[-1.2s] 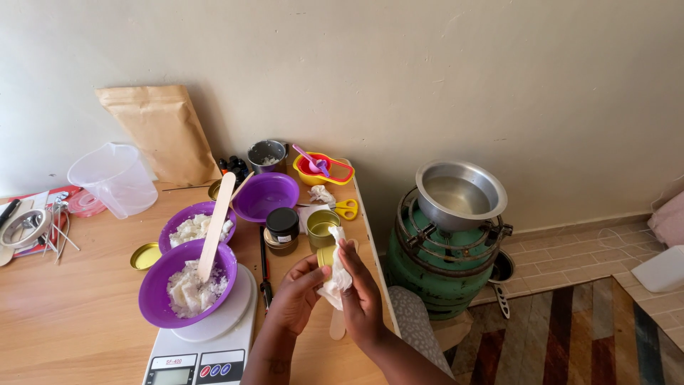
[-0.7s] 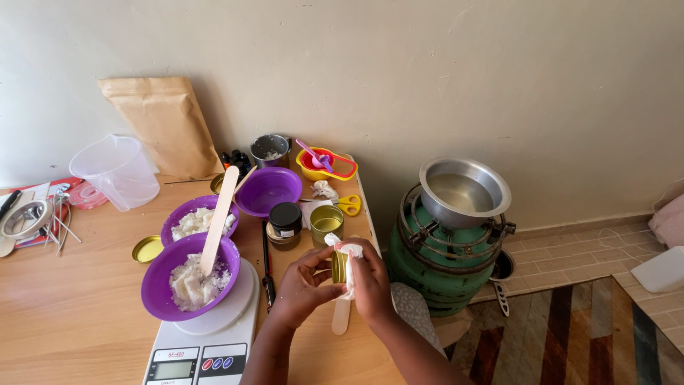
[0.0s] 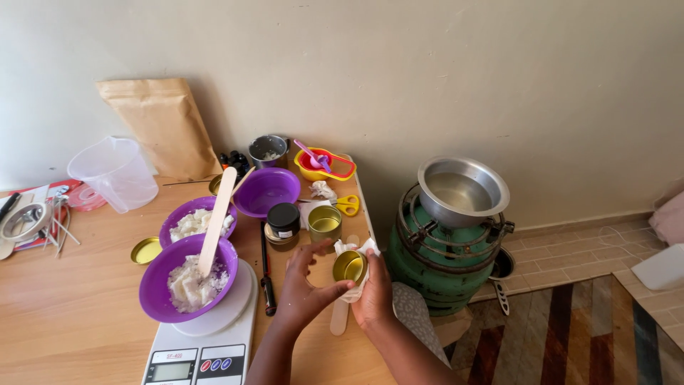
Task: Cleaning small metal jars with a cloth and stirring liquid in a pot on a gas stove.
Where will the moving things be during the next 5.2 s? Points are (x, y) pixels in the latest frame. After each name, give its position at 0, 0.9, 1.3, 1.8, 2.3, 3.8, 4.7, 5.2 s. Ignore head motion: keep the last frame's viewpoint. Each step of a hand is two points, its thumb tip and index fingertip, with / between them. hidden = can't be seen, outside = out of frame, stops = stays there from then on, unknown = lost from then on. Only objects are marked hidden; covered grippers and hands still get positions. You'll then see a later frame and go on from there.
small gold metal jar: (349, 267) (350, 276) (336, 269) (333, 271) (331, 273) (308, 262) (320, 269) (315, 266)
white wiping cloth: (357, 263) (376, 268) (350, 262) (324, 272) (346, 278) (347, 274) (342, 286) (362, 268)
left hand: (352, 285)/(332, 245) (359, 290)/(347, 258) (314, 255)/(341, 244) (286, 251)/(322, 243) (320, 256)/(313, 231) (286, 246)/(320, 249) (297, 249)/(313, 258) (296, 246)/(322, 246)
right hand: (370, 250)/(357, 247) (389, 252)/(374, 257) (356, 261)/(352, 240) (331, 289)/(310, 264) (336, 269)/(327, 253) (353, 258)/(348, 245) (345, 265)/(336, 252) (365, 277)/(379, 250)

